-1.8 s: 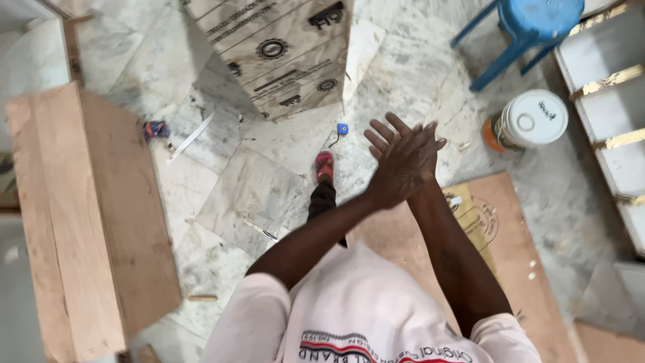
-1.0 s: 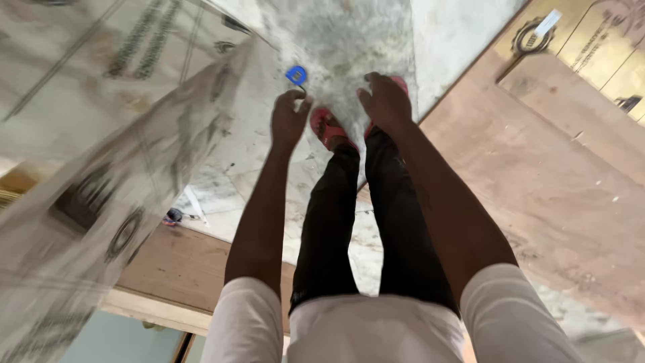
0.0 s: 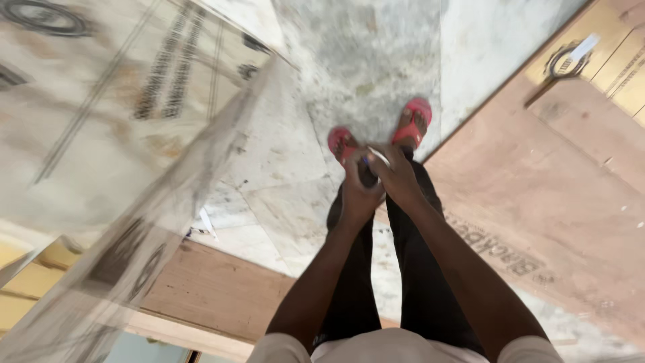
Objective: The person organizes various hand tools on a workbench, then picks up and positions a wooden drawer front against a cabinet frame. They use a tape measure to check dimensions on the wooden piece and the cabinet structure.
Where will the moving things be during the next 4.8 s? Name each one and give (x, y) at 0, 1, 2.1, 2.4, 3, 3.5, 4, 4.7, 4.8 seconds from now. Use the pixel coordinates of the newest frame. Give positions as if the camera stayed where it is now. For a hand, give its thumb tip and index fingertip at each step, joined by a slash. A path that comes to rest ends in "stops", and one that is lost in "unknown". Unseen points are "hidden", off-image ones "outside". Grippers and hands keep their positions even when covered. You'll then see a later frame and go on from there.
blue tape measure: (370, 166) hidden outside outside outside outside outside outside outside
left hand: (385, 178)/(368, 153) outside outside outside outside outside outside outside outside

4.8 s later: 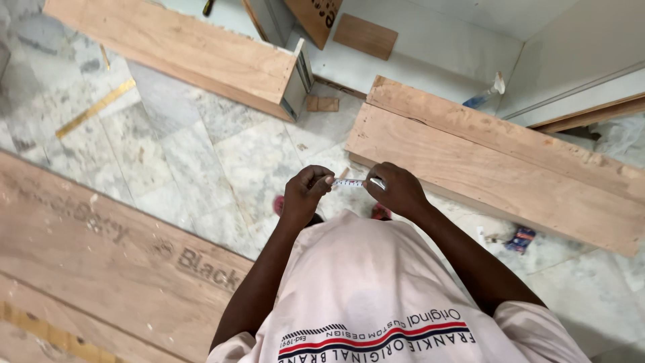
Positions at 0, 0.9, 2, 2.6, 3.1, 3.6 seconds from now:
blue tape measure: (377, 184) (281, 143) (270, 114) (270, 115) (269, 120) (265, 128)
left hand: (328, 176)/(329, 175) (235, 62)/(240, 56) (285, 73)/(290, 56) (285, 78)/(289, 54) (284, 75)/(287, 55) (283, 73)/(286, 56)
right hand: (366, 187)/(372, 183) (280, 146)/(283, 154) (272, 116)/(269, 121) stops

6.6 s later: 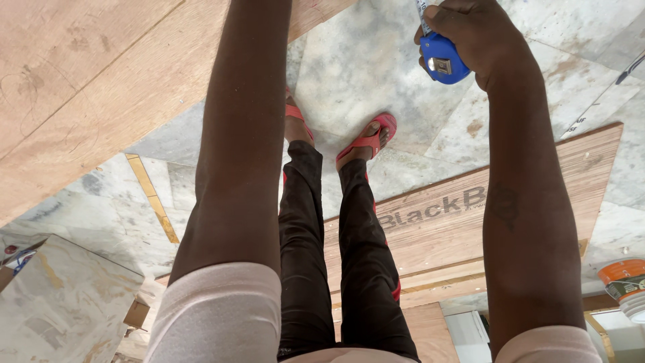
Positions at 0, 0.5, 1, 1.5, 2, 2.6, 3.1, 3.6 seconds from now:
blue tape measure: (442, 58) (419, 54) (416, 85) (254, 236) (118, 295) (84, 282) (85, 280) (93, 273)
right hand: (428, 14)/(425, 24) (425, 13)/(415, 26) (415, 55)/(407, 62) (233, 214)/(241, 211) (109, 278)/(123, 275) (81, 262)/(90, 262) (76, 263)/(83, 265) (75, 262)/(79, 260)

